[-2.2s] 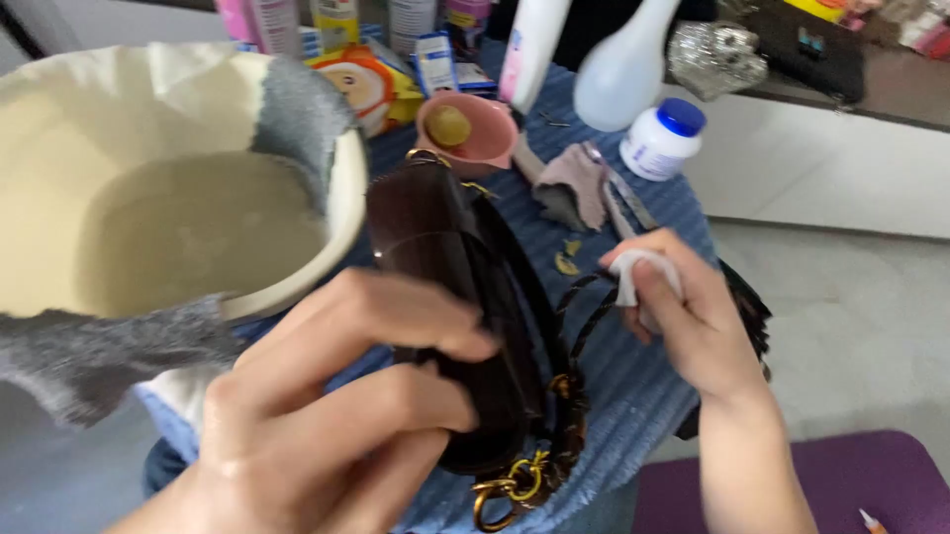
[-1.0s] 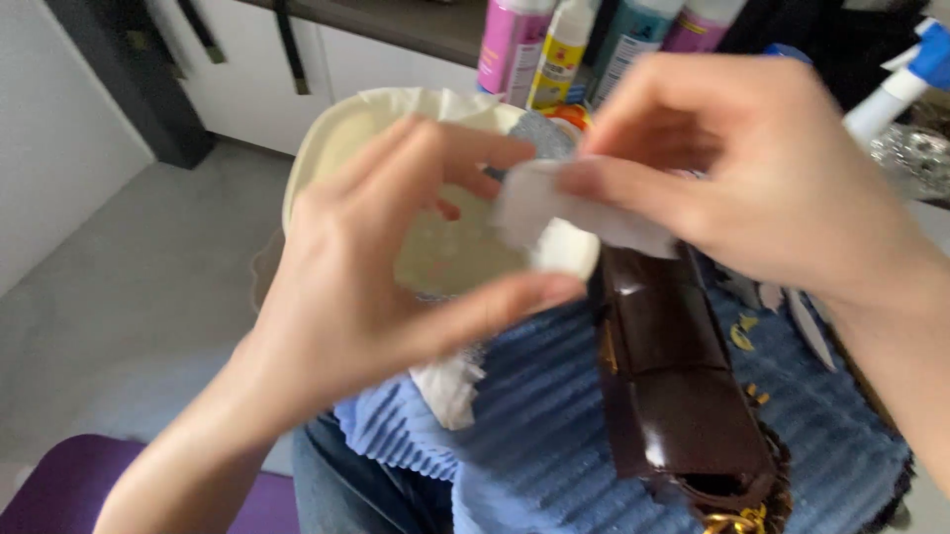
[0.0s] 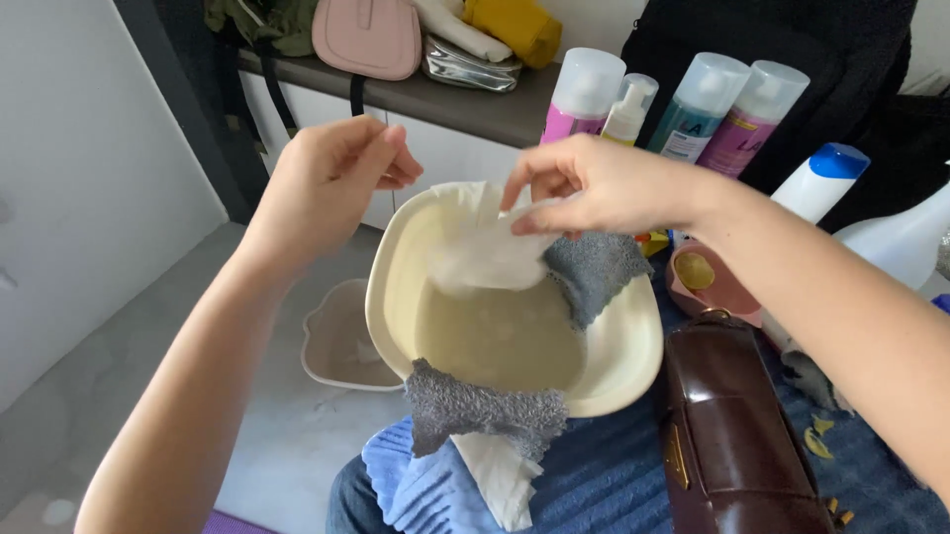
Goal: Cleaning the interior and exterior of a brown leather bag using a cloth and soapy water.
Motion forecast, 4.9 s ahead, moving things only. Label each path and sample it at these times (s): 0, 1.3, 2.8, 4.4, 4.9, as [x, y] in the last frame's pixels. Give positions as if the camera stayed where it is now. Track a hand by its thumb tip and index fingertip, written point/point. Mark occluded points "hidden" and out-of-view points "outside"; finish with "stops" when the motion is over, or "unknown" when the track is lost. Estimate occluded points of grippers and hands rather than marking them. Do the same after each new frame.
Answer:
gray and pink cloth: [482, 411] [482, 411] [520, 276] [518, 292] [528, 285]
white wet wipe: [490, 252] [427, 210] stops
crumpled white wipe: [497, 475] [497, 475] [497, 475] [497, 475] [518, 453]
left hand: [395, 132]/[417, 166] [388, 177]/[398, 158] [148, 234]/[181, 235] [372, 520]/outside [531, 484]/[530, 448]
right hand: [516, 226]/[501, 207] [408, 166]/[422, 166] [526, 265]/[503, 262] [492, 291]/[519, 316] [515, 285]/[531, 304]

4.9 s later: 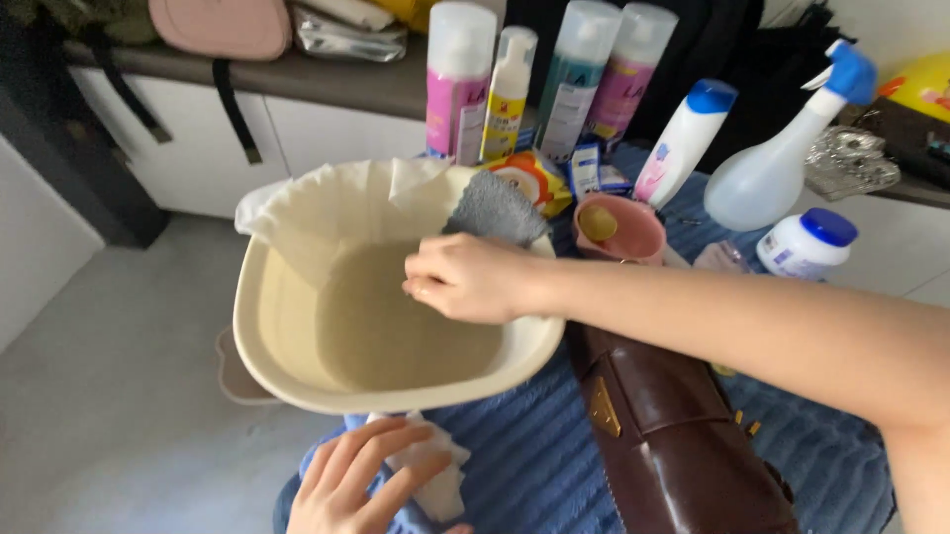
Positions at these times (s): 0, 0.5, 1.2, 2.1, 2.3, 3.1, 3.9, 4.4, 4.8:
gray and pink cloth: [425, 278] [433, 271] [417, 295] [435, 259] [434, 259] [428, 260] [440, 227] [434, 270] hidden
crumpled white wipe: [433, 467] [221, 389] hidden hidden hidden hidden hidden hidden hidden
left hand: [446, 502]/[445, 459] [199, 394]/[191, 400] [159, 277]/[168, 274] [377, 276]/[395, 266] [373, 273]/[392, 263] [404, 297]/[389, 274] [420, 280]/[424, 243] [355, 274]/[349, 251] [314, 267]/[311, 253]
right hand: [407, 284]/[430, 301] [418, 294]/[424, 283] [449, 292]/[424, 302] [388, 257]/[445, 289] [391, 253]/[464, 277] [415, 233]/[391, 255] [399, 280]/[391, 247] [358, 227]/[386, 273] [318, 265]/[356, 268]

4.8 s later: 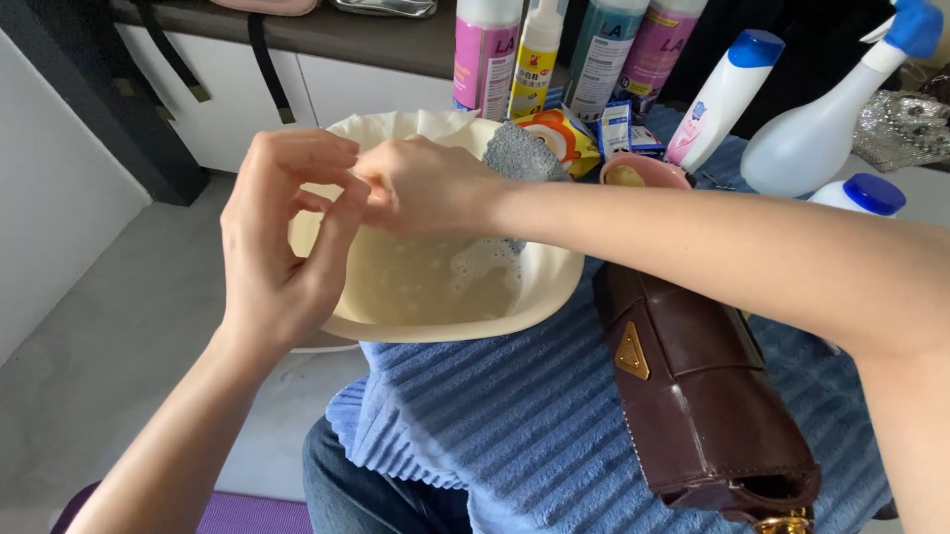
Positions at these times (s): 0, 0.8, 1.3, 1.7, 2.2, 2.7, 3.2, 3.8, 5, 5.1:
gray and pink cloth: hidden hidden hidden [401, 156] [397, 169] [405, 179] [412, 187] [768, 147] [788, 198] [804, 206]
left hand: [349, 191]/[347, 175] [343, 182]/[336, 172] [351, 185]/[346, 166] [351, 190]/[342, 166] [355, 185]/[346, 163] [358, 187]/[353, 164] [357, 178]/[350, 163] [773, 215]/[765, 97] [753, 132]/[752, 168] [738, 127]/[750, 159]
right hand: [352, 200]/[387, 205] [369, 186]/[372, 199] [372, 178]/[373, 186] [390, 171]/[379, 180] [354, 158]/[431, 183] [346, 152]/[408, 192] [422, 205]/[410, 199] [797, 112]/[789, 114] [833, 162]/[815, 159] [880, 137]/[862, 141]

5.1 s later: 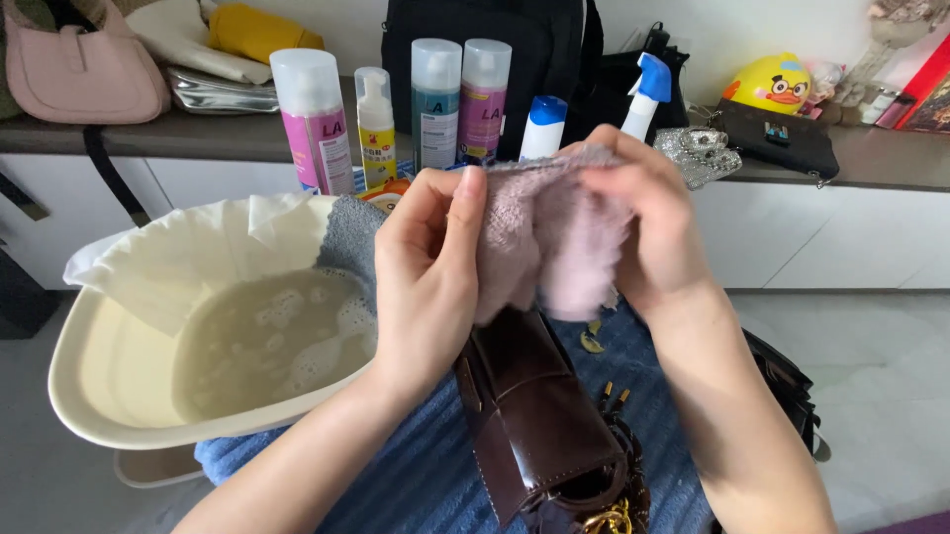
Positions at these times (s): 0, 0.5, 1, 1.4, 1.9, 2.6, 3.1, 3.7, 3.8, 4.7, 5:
brown leather bag: [534, 415] [534, 415] [534, 415] [534, 415] [580, 420] [568, 383] [562, 404] [562, 400] [591, 391] [552, 413] [540, 403]
gray and pink cloth: [546, 234] [531, 262] [604, 178] [642, 439] [730, 426] [693, 311] [606, 297] [558, 358] [530, 367] [520, 392] [569, 328]
left hand: [468, 179]/[493, 203] [475, 181]/[495, 208] [489, 296]/[554, 276] [429, 369]/[557, 290] [521, 411]/[519, 333] [556, 415]/[492, 317] [538, 449]/[488, 343] [507, 456]/[436, 330] [488, 438]/[437, 339] [521, 470]/[438, 332] [520, 468]/[445, 333]
right hand: [582, 172]/[574, 177] [524, 226]/[506, 214] [597, 131]/[582, 121] outside/[606, 363] [683, 481]/[663, 369] [660, 297]/[653, 267] [640, 314]/[610, 251] [467, 432]/[483, 340] [439, 455]/[455, 363] [529, 395]/[495, 347] [593, 324]/[562, 299]

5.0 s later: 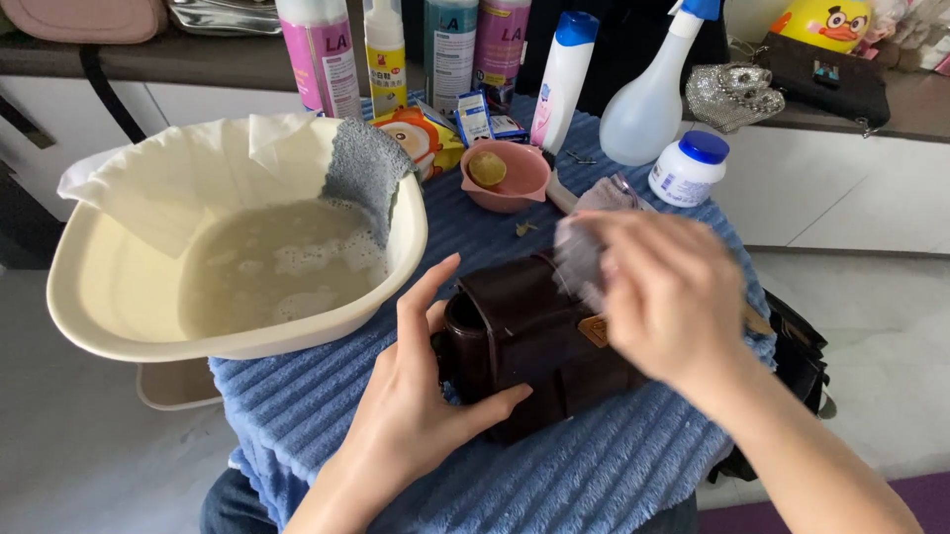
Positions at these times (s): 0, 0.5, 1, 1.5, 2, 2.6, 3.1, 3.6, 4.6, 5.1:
brown leather bag: [546, 334] [540, 338] [563, 327] [553, 329] [557, 337] [574, 334] [584, 328] [571, 324] [577, 313] [579, 311]
gray and pink cloth: [582, 260] [518, 260] [540, 280] [588, 269] [566, 275] [595, 256] [660, 300] [598, 303] [628, 324] [592, 395]
left hand: [522, 398]/[449, 261] [519, 392]/[443, 260] [511, 405]/[443, 276] [523, 402]/[477, 284] [519, 405]/[480, 292] [520, 419]/[490, 301] [521, 419]/[492, 307] [522, 413]/[485, 297] [518, 396]/[471, 281] [518, 392]/[468, 278]
right hand: [608, 255]/[576, 229] [532, 250]/[518, 217] [500, 350]/[459, 335] [585, 279]/[580, 222] [588, 275]/[552, 239] [596, 254]/[567, 225] [641, 390]/[630, 381] [578, 338]/[584, 333] [650, 355]/[646, 346] [607, 409]/[585, 386]

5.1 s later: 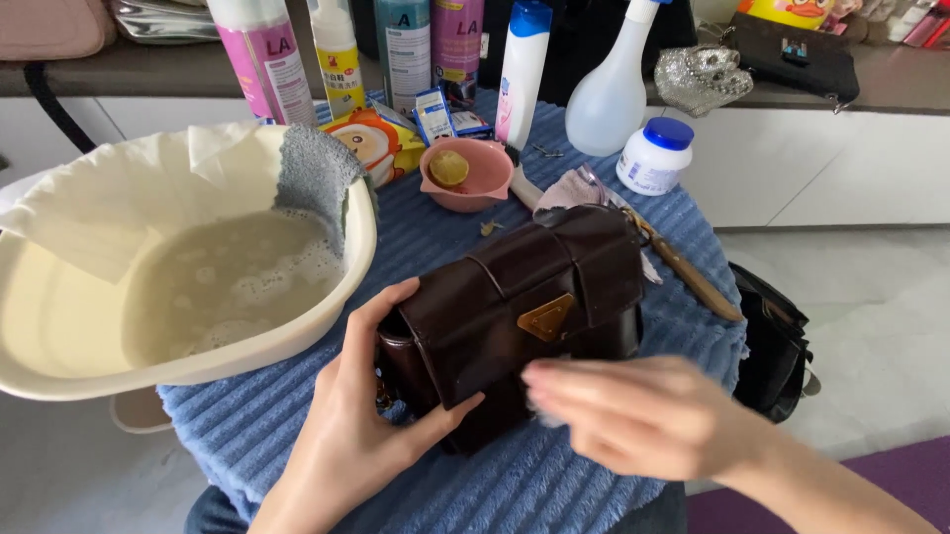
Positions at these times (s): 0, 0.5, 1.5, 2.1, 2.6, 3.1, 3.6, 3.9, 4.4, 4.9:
gray and pink cloth: [546, 400] [553, 381] [595, 258] [711, 262] [640, 328] [628, 256] [679, 268] [619, 257] [696, 264] [655, 280]
right hand: [563, 414]/[538, 392] [553, 424]/[541, 404] [600, 292]/[578, 262] [687, 245]/[715, 215] [654, 331]/[640, 314] [659, 258]/[624, 240] [734, 263]/[680, 230] [643, 267]/[609, 249] [663, 252]/[655, 232] [618, 217]/[633, 235]

